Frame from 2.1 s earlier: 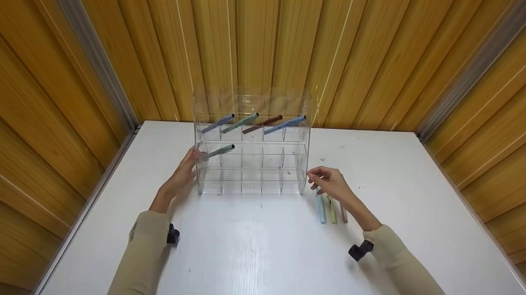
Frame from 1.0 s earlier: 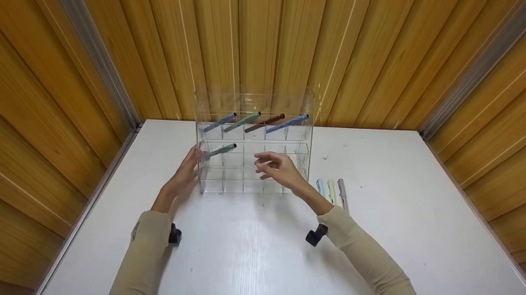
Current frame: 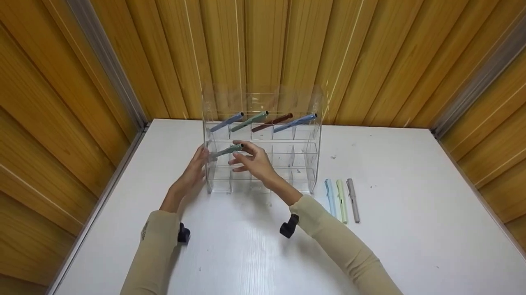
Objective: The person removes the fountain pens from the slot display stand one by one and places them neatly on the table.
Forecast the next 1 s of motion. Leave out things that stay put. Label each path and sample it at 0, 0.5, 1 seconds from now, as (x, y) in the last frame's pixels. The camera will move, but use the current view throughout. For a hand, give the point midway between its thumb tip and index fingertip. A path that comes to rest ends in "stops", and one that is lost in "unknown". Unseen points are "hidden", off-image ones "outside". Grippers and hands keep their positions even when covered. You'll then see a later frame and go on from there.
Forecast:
dark green fountain pen: (228, 151) (229, 150) (243, 143)
right hand: (237, 150) (238, 150) (252, 141)

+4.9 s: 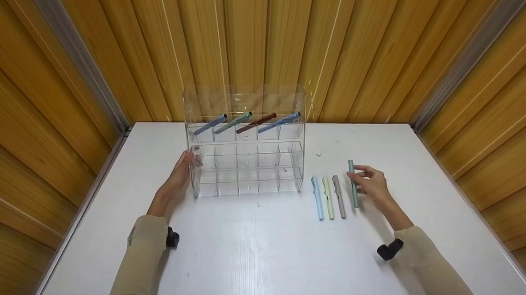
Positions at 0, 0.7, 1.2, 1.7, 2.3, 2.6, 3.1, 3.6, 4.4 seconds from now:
dark green fountain pen: (353, 184) (352, 194) (350, 196) (350, 196) (351, 200) (351, 200) (351, 200) (351, 200) hidden
right hand: (355, 173) (352, 184) (351, 186) (353, 184) (353, 170) (345, 170) (325, 159) (309, 134) (292, 119)

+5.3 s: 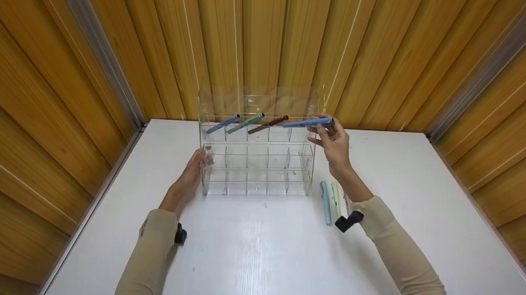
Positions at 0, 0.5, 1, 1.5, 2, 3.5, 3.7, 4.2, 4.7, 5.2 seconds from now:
blue fountain pen: (308, 123) (325, 122) (340, 131) (354, 141) (363, 153) (375, 183) (376, 187) (374, 198) (373, 203) (371, 203)
right hand: (322, 123) (341, 121) (356, 123) (369, 131) (374, 143) (382, 172) (382, 176) (376, 187) (375, 193) (372, 193)

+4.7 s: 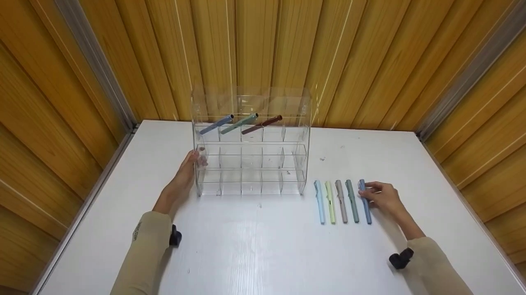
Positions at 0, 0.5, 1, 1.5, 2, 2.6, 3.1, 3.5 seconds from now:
left hand: (205, 152) (204, 152) (206, 153) (204, 145) (200, 140) stops
right hand: (367, 192) (365, 192) (365, 191) (368, 189) (363, 178) (318, 155) (300, 135) (287, 128)

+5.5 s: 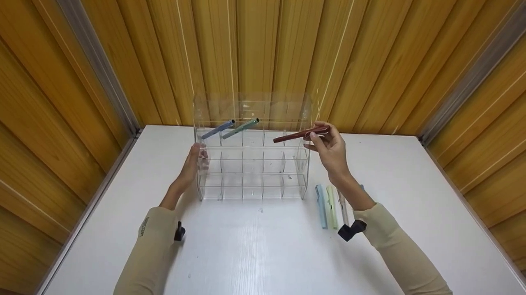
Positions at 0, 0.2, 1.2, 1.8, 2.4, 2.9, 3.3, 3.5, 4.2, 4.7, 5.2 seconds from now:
dark red fountain pen: (302, 134) (304, 137) (322, 150) (330, 155) (340, 159) (349, 167) (358, 174) (362, 177) (378, 194) (378, 202) (376, 204)
right hand: (318, 131) (319, 134) (331, 140) (340, 144) (346, 149) (355, 156) (365, 163) (369, 165) (381, 183) (378, 193) (377, 194)

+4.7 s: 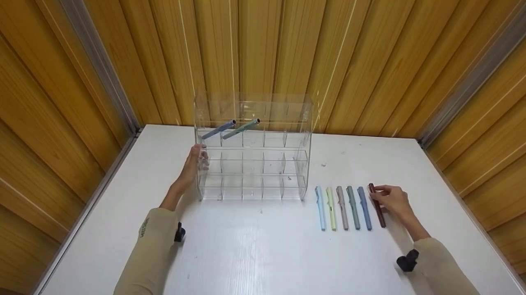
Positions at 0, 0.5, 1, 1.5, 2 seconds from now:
right hand: (377, 195) (377, 196) (379, 196) (379, 189) (360, 178)

